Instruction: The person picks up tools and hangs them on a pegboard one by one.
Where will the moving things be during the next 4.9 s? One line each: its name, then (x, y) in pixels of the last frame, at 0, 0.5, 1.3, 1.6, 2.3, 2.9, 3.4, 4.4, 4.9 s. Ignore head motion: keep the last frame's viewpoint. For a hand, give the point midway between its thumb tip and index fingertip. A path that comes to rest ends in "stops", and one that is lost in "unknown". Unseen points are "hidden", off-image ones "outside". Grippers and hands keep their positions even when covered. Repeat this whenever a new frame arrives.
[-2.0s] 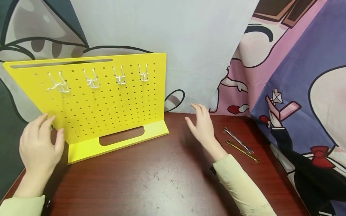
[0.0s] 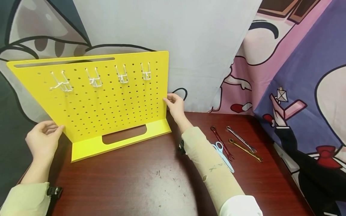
yellow pegboard: (106, 98) (106, 99) (128, 99) (137, 99) (157, 98) (166, 99) stops
left hand: (56, 126) (57, 124) (79, 118) (89, 115) (108, 110) (118, 110) (119, 109) (97, 65) (111, 54)
right hand: (163, 97) (164, 97) (180, 99) (187, 100) (202, 103) (213, 108) stops

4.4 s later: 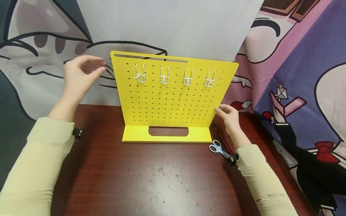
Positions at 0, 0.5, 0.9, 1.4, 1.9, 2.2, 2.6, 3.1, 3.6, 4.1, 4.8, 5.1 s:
left hand: (102, 63) (117, 51) (128, 55) stops
right hand: (216, 107) (216, 107) (216, 107) (218, 107) (229, 109) (234, 115) (237, 122) (237, 127) stops

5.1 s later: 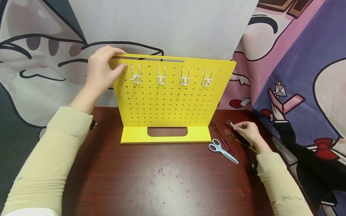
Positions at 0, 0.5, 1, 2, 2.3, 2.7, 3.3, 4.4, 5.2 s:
silver wrench: (240, 133) (237, 125) (228, 115) (213, 104) (210, 102) (207, 100) (205, 98) (202, 95) (202, 95)
right hand: (235, 129) (232, 119) (224, 108) (212, 95) (211, 93) (207, 91) (206, 90) (215, 110) (232, 127)

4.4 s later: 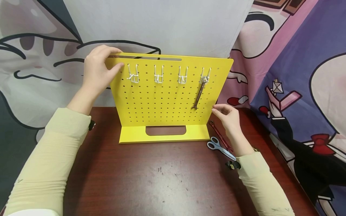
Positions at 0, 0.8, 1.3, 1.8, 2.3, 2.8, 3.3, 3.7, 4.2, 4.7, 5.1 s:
gold wrench: (241, 141) (241, 141) (241, 141) (241, 141) (241, 141) (241, 141) (242, 142) (242, 142) (240, 139) (235, 131) (226, 127)
right hand: (213, 108) (230, 125) (237, 135) (238, 138) (238, 140) (237, 140) (238, 140) (238, 140) (236, 137) (231, 129) (223, 125)

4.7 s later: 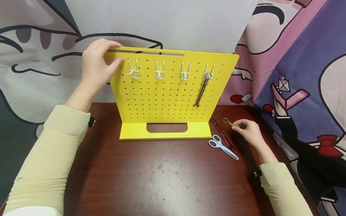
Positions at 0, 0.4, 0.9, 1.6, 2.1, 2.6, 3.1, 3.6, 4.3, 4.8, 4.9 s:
gold wrench: (238, 130) (229, 126) (219, 123) (205, 120) (198, 117) (195, 112) (191, 100) (186, 96) (185, 93) (182, 91) (181, 90)
right hand: (235, 127) (225, 123) (214, 119) (201, 116) (196, 112) (193, 105) (190, 94) (186, 88) (184, 84) stops

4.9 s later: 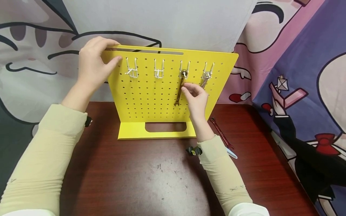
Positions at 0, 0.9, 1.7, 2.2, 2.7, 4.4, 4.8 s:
right hand: (183, 85) (200, 104) (216, 119) (218, 126) stops

